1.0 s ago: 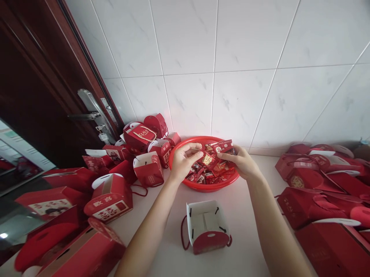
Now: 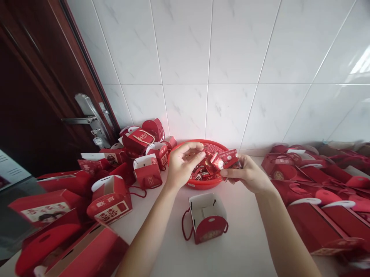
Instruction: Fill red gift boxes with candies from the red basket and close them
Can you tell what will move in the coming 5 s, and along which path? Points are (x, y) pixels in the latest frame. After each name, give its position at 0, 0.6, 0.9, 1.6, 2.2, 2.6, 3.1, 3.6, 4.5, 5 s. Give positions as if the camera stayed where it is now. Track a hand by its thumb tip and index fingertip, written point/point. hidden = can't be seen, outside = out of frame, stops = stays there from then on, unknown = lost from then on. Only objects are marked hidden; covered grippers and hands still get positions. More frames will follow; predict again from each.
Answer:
small red gift box with round gold emblem: (208, 218) (208, 218) (208, 218) (208, 218) (220, 207) (223, 209) stops
handful of red wrapped candies: (226, 160) (246, 169) (258, 169) (240, 173) (236, 171) (237, 173) (245, 172) (238, 172) (231, 173) (234, 180)
red and gold wrapped candy: (197, 156) (217, 172) (209, 200) hidden hidden hidden hidden hidden hidden hidden
left hand: (206, 153)/(203, 149) (216, 172)/(215, 157) (209, 195)/(218, 182) (204, 200)/(216, 202) (213, 183)/(222, 184) (221, 180)/(222, 173) (211, 188)/(216, 192) (221, 179)/(224, 169) (212, 189)/(215, 191) (231, 174)/(230, 178)
right hand: (220, 174)/(223, 170) (237, 187)/(240, 180) (247, 183)/(250, 179) (231, 186)/(233, 182) (227, 183)/(232, 177) (228, 181)/(231, 177) (242, 167)/(240, 167) (227, 171)/(228, 166) (221, 179)/(231, 179) (228, 164)/(223, 168)

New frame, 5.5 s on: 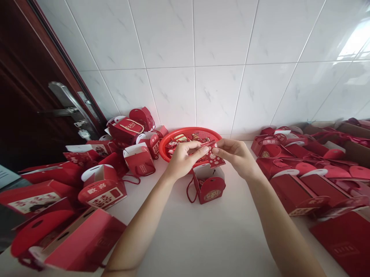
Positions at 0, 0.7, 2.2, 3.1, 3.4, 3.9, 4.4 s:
handful of red wrapped candies: (213, 155) (212, 155) (210, 149) (212, 146) (212, 146) (213, 148) (209, 161)
left hand: (211, 147)/(206, 157) (212, 146)/(207, 158) (208, 144)/(200, 155) (213, 150)/(210, 157) (208, 146)/(207, 154) (210, 149)/(207, 156) (204, 174)/(198, 180)
right hand: (212, 149)/(213, 153) (212, 159)/(214, 159) (213, 155)/(215, 154) (217, 140)/(221, 146) (216, 145)/(222, 149) (217, 142)/(219, 145) (213, 157)/(214, 159)

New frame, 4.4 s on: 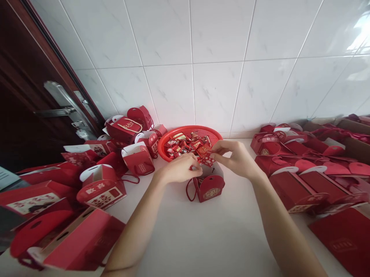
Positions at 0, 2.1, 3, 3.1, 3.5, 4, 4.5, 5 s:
small red gift box with round gold emblem: (209, 183) (210, 188) (209, 185) (209, 186) (208, 188) (208, 189) (210, 190) (211, 191)
left hand: (203, 172)/(197, 179) (196, 182)/(195, 182) (196, 185)/(194, 187) (195, 181)/(194, 186) (196, 181)/(199, 175) (202, 176)/(201, 180) (202, 180)/(200, 185) (212, 171)/(214, 169)

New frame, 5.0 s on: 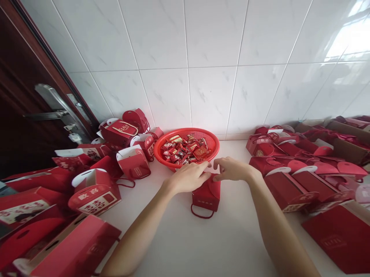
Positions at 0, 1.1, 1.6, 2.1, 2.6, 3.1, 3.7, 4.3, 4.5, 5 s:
small red gift box with round gold emblem: (207, 193) (210, 195) (210, 190) (211, 188) (213, 188) (213, 187) (214, 185) (222, 172) (220, 170) (225, 179)
left hand: (208, 173)/(211, 171) (205, 189)/(218, 186) (203, 179)/(216, 186) (193, 177)/(200, 176) (195, 180)/(202, 178) (201, 159)/(203, 152) (207, 165)/(216, 148) (221, 176)/(209, 144) (222, 177)/(215, 148) (230, 182)/(217, 155)
right hand: (214, 180)/(214, 171) (221, 179)/(207, 178) (218, 164)/(222, 170) (210, 174)/(214, 178) (209, 176)/(217, 180) (216, 156)/(217, 166) (207, 162)/(215, 164) (219, 139)/(226, 140) (220, 144)/(223, 138) (223, 154)/(227, 153)

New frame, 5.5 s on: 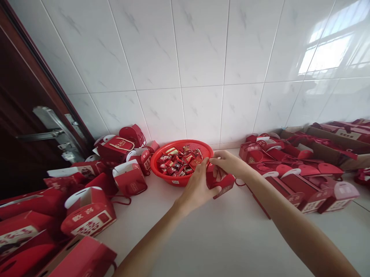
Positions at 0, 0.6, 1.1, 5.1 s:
small red gift box with round gold emblem: (221, 181) (223, 179) (226, 187) hidden
red gift box with cream double-happiness label: (75, 259) (75, 259) (75, 259) outside
left hand: (219, 188)/(211, 159) (220, 184)/(219, 180) (220, 189)/(221, 185) (53, 256)/(53, 268)
right hand: (207, 163)/(213, 166) (214, 167)/(220, 165) (225, 170)/(225, 171) (204, 229)/(203, 235)

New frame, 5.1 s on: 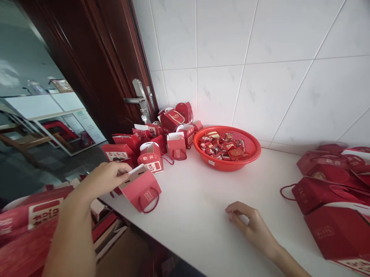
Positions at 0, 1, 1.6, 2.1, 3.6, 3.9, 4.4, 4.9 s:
red gift box with cream double-happiness label: (140, 189) (235, 192) (235, 179) stops
left hand: (134, 171)/(133, 177) (216, 178)/(227, 173) (220, 178)/(223, 176) (208, 142)/(212, 144) (229, 145)/(233, 146) (229, 147)/(241, 142) (233, 139)/(238, 137) (238, 140)/(245, 140)
right hand: (229, 212)/(226, 216) (249, 198)/(249, 190) (249, 199)/(248, 183) (253, 192)/(249, 183) (232, 199)/(240, 208) (244, 195)/(243, 204) (257, 190)/(250, 196) (260, 149)/(254, 152)

